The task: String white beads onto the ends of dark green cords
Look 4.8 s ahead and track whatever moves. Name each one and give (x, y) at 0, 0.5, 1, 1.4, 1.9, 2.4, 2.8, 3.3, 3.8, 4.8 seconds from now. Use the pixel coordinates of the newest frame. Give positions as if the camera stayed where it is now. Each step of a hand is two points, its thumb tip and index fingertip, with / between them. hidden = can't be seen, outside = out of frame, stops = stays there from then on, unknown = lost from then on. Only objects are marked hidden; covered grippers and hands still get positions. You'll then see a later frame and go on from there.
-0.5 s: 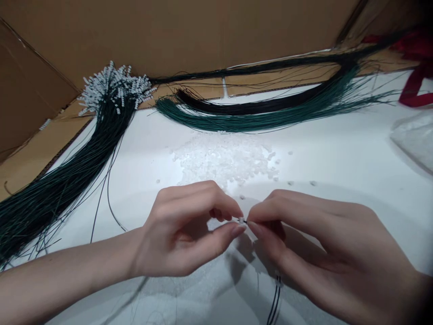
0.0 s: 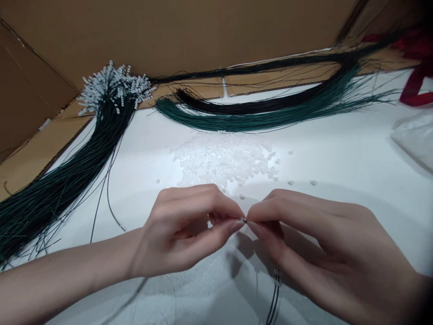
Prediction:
pair of dark green cords with beads: (277, 276) (273, 275) (273, 270) (271, 267) (273, 270) (268, 269) (271, 275) (274, 281) (265, 279) (254, 272)
left hand: (239, 225)/(246, 222) (237, 223)/(243, 220) (241, 219)/(248, 222) (239, 217)/(246, 216) (240, 221)/(252, 221) (240, 221)/(247, 220) (239, 218)/(242, 223) (241, 219)/(247, 230) (241, 216)/(241, 224) (230, 208)/(227, 216)
right hand: (258, 227)/(254, 240) (254, 224)/(250, 233) (257, 227)/(246, 234) (256, 218)/(251, 226) (260, 225)/(245, 233) (258, 228)/(246, 242) (259, 229)/(255, 246) (253, 229)/(259, 246) (247, 218)/(260, 240) (248, 252)/(254, 272)

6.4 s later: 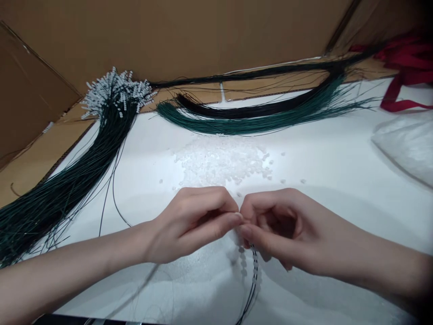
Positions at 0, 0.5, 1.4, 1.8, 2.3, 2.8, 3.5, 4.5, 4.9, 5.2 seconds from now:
pair of dark green cords with beads: (255, 263) (258, 265) (271, 267) (275, 264) (275, 265) (274, 265) (274, 266) stops
small white bead: hidden hidden (222, 190) (232, 213) (233, 214) (233, 215) (233, 216) (236, 218) stops
left hand: (239, 220)/(236, 232) (216, 192)/(219, 208) (218, 188)/(219, 192) (229, 209)/(239, 208) (230, 214)/(236, 206) (232, 218)/(239, 204) (234, 216)/(239, 203) (238, 222)/(241, 206) (238, 222)/(240, 206) (230, 221)/(242, 207)
right hand: (239, 242)/(257, 243) (245, 246)/(255, 247) (238, 238)/(250, 238) (237, 227)/(251, 238) (239, 221)/(246, 238) (240, 232)/(247, 240) (240, 233)/(249, 241) (244, 233)/(253, 244) (245, 229)/(253, 244) (248, 227)/(262, 243)

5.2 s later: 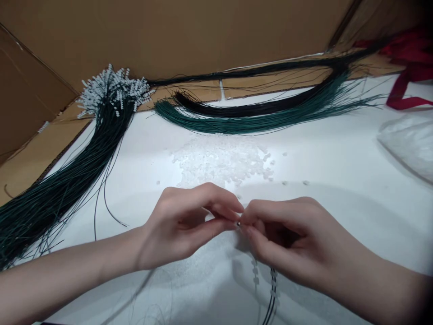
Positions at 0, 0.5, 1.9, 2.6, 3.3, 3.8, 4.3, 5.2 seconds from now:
pair of dark green cords with beads: (273, 278) (269, 274) (262, 275) (263, 272) (264, 268) (263, 267) (267, 272) (265, 275)
small white bead: hidden hidden hidden hidden hidden (222, 185) (229, 208) (233, 223)
left hand: (230, 228)/(242, 214) (222, 227)/(249, 215) (222, 226)/(240, 210) (226, 222)/(234, 206) (219, 185)/(218, 189) (217, 187)/(218, 189) (226, 200)/(235, 205) (231, 218)/(238, 219)
right hand: (249, 234)/(264, 252) (244, 227)/(254, 245) (244, 233)/(256, 246) (240, 231)/(258, 248) (242, 226)/(253, 243) (242, 230)/(253, 244) (240, 232)/(254, 250) (239, 232)/(255, 257)

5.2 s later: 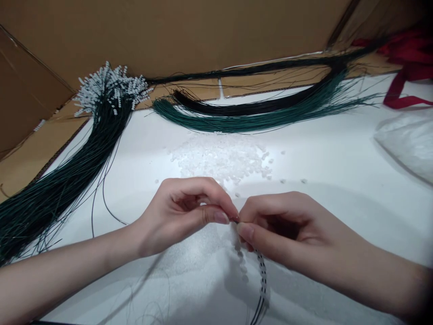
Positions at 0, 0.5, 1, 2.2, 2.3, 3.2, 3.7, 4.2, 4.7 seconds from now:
left hand: (229, 215)/(236, 216) (229, 213)/(238, 217) (231, 220)/(234, 217) (236, 223)/(238, 206) (236, 224)/(237, 207) (236, 225)/(237, 204) (237, 226)/(238, 207) (234, 225)/(239, 207) (230, 229)/(246, 214)
right hand: (237, 229)/(253, 253) (237, 235)/(251, 252) (238, 236)/(256, 256) (239, 237)/(257, 255) (239, 237)/(257, 256) (240, 233)/(255, 254) (241, 236)/(256, 256) (242, 235)/(259, 255) (249, 236)/(263, 258)

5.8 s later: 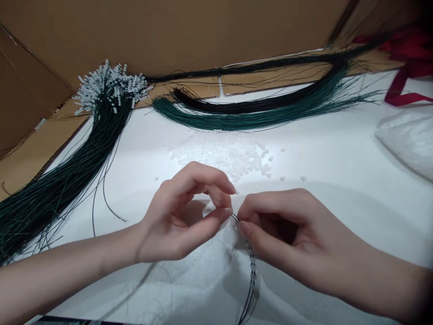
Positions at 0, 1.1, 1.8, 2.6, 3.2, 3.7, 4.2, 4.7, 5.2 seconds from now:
pair of dark green cords with beads: (253, 264) (246, 261) (247, 267) (253, 274) (255, 273) (257, 274) (259, 282) (260, 284) (261, 286)
left hand: (225, 220)/(234, 194) (226, 216)/(235, 192) (242, 220)/(251, 212) (239, 247)/(257, 247) (215, 223)/(229, 234) (230, 227)/(228, 241) (235, 234)/(230, 240) (241, 239)/(232, 236) (227, 231)/(242, 232)
right hand: (242, 231)/(256, 247) (236, 225)/(261, 251) (234, 229)/(238, 253) (233, 232)/(245, 258) (227, 238)/(253, 259) (233, 237)/(242, 261) (237, 243)/(255, 267) (240, 244)/(248, 264) (237, 243)/(250, 267)

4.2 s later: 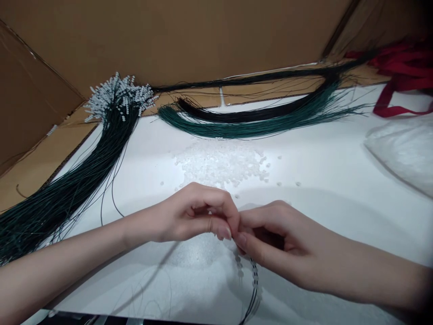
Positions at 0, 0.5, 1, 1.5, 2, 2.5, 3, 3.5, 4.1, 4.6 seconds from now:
pair of dark green cords with beads: (255, 273) (256, 275) (258, 276) (238, 264) hidden hidden hidden hidden hidden hidden
left hand: (235, 232)/(231, 237) (240, 236)/(233, 234) (228, 230)/(241, 230) (214, 222)/(221, 222) unknown
right hand: (237, 240)/(252, 261) (240, 241)/(246, 260) (237, 241)/(249, 262) (238, 273)/(243, 271) unknown

